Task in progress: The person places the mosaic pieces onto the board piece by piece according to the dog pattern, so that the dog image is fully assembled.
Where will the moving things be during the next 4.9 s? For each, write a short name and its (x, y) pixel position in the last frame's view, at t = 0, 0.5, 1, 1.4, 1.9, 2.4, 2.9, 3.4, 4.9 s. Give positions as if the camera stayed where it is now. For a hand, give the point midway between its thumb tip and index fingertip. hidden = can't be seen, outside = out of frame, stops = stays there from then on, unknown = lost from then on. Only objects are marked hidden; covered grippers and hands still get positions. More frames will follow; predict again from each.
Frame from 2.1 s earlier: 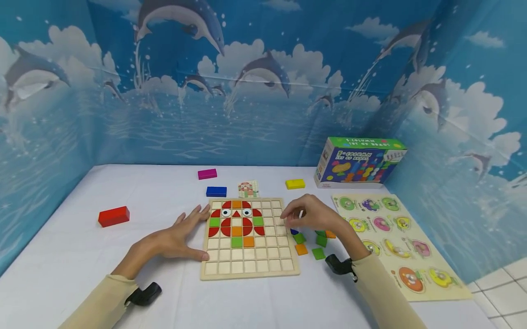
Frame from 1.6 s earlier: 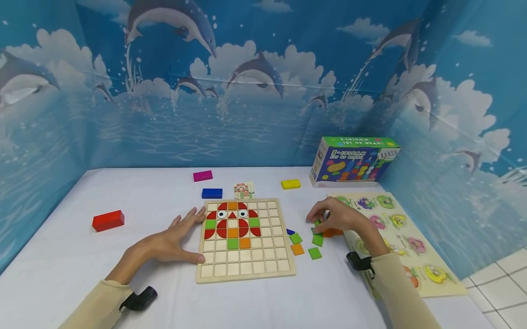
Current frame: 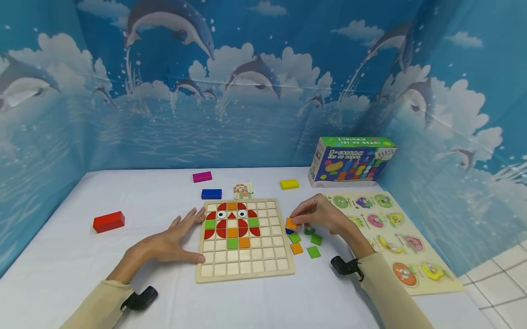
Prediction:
orange square tile: (291, 224) (262, 239) (257, 242) stops
right hand: (299, 220) (271, 234) (266, 236) (265, 236) (261, 242) (264, 240) (269, 237) (270, 240) (316, 230)

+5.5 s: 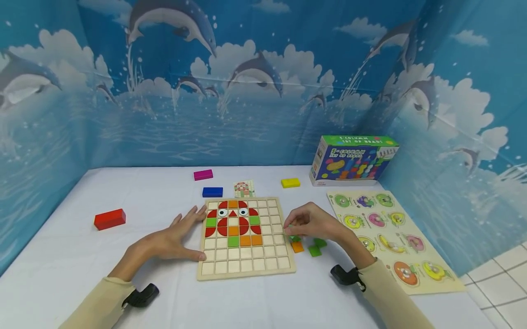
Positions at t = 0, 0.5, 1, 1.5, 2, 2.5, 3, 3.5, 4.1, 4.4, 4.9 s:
teal quarter-circle tile: (293, 233) (277, 240) (271, 240) stops
right hand: (293, 233) (280, 237) (275, 235) (280, 241) (279, 242) (299, 219) (297, 230) (298, 230) (298, 231) (298, 232) (291, 229)

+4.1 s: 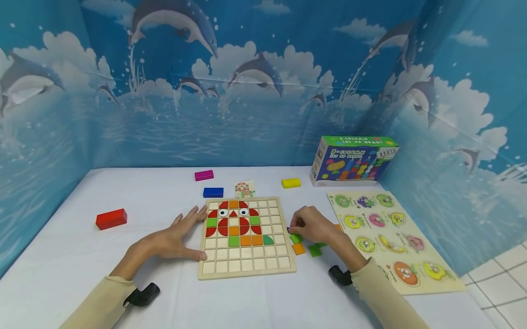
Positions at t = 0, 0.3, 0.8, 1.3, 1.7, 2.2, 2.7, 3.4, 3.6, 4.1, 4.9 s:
small dark blue curved tile: (289, 229) (290, 230) (284, 233) (279, 241) stops
green square tile: (296, 239) (296, 239) (296, 239) (296, 239) (296, 239) (296, 239) (296, 239) (297, 239) (298, 239) (276, 237) (234, 258)
right hand: (299, 231) (298, 232) (291, 229) (286, 237) (285, 238) (285, 236) (289, 232) (306, 240) (307, 240) (287, 234) (243, 252)

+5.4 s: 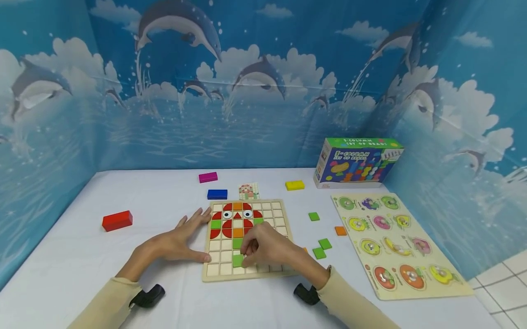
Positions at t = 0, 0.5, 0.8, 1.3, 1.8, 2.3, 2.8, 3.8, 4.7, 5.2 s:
orange square tile: (340, 230) (340, 230) (340, 230) (340, 230) (340, 230) (341, 230) (340, 230) (272, 238) (251, 253) (250, 254)
right hand: (249, 262) (248, 256) (247, 257) (251, 252) (309, 219) (348, 231) (350, 231) (282, 234) (260, 251) (261, 252)

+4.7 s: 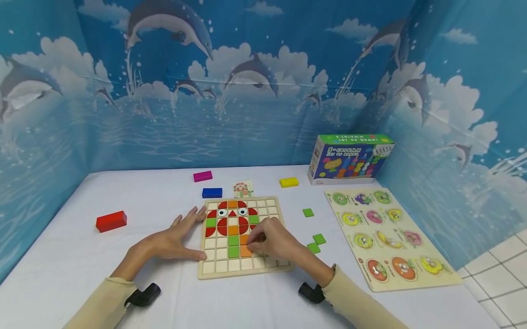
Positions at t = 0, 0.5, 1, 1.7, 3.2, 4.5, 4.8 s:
orange square tile: (297, 248) (297, 248) (297, 248) (296, 248) (263, 250) (258, 250) (258, 250)
right hand: (255, 248) (255, 249) (290, 235) (306, 249) (273, 247) (304, 212) (314, 210)

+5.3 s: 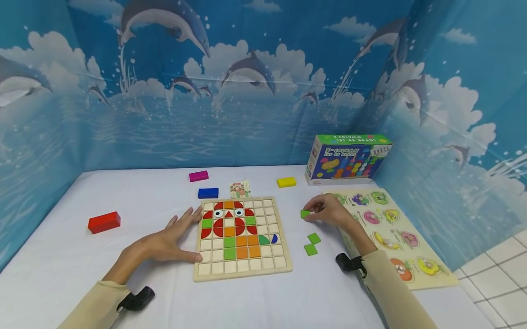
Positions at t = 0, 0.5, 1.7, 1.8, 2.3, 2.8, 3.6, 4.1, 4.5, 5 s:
green square tile: (305, 214) (301, 217) (266, 250) (266, 251) (266, 250) (266, 250) (266, 250) (266, 250) hidden hidden
green square tile: (314, 239) (314, 239) (314, 239) (314, 239) (314, 239) (313, 238) (311, 238) (290, 238) (243, 259) (232, 266)
right hand: (313, 213) (310, 214) (273, 247) (274, 247) (292, 234) (319, 238) (319, 238) (297, 235) (251, 254) (238, 262)

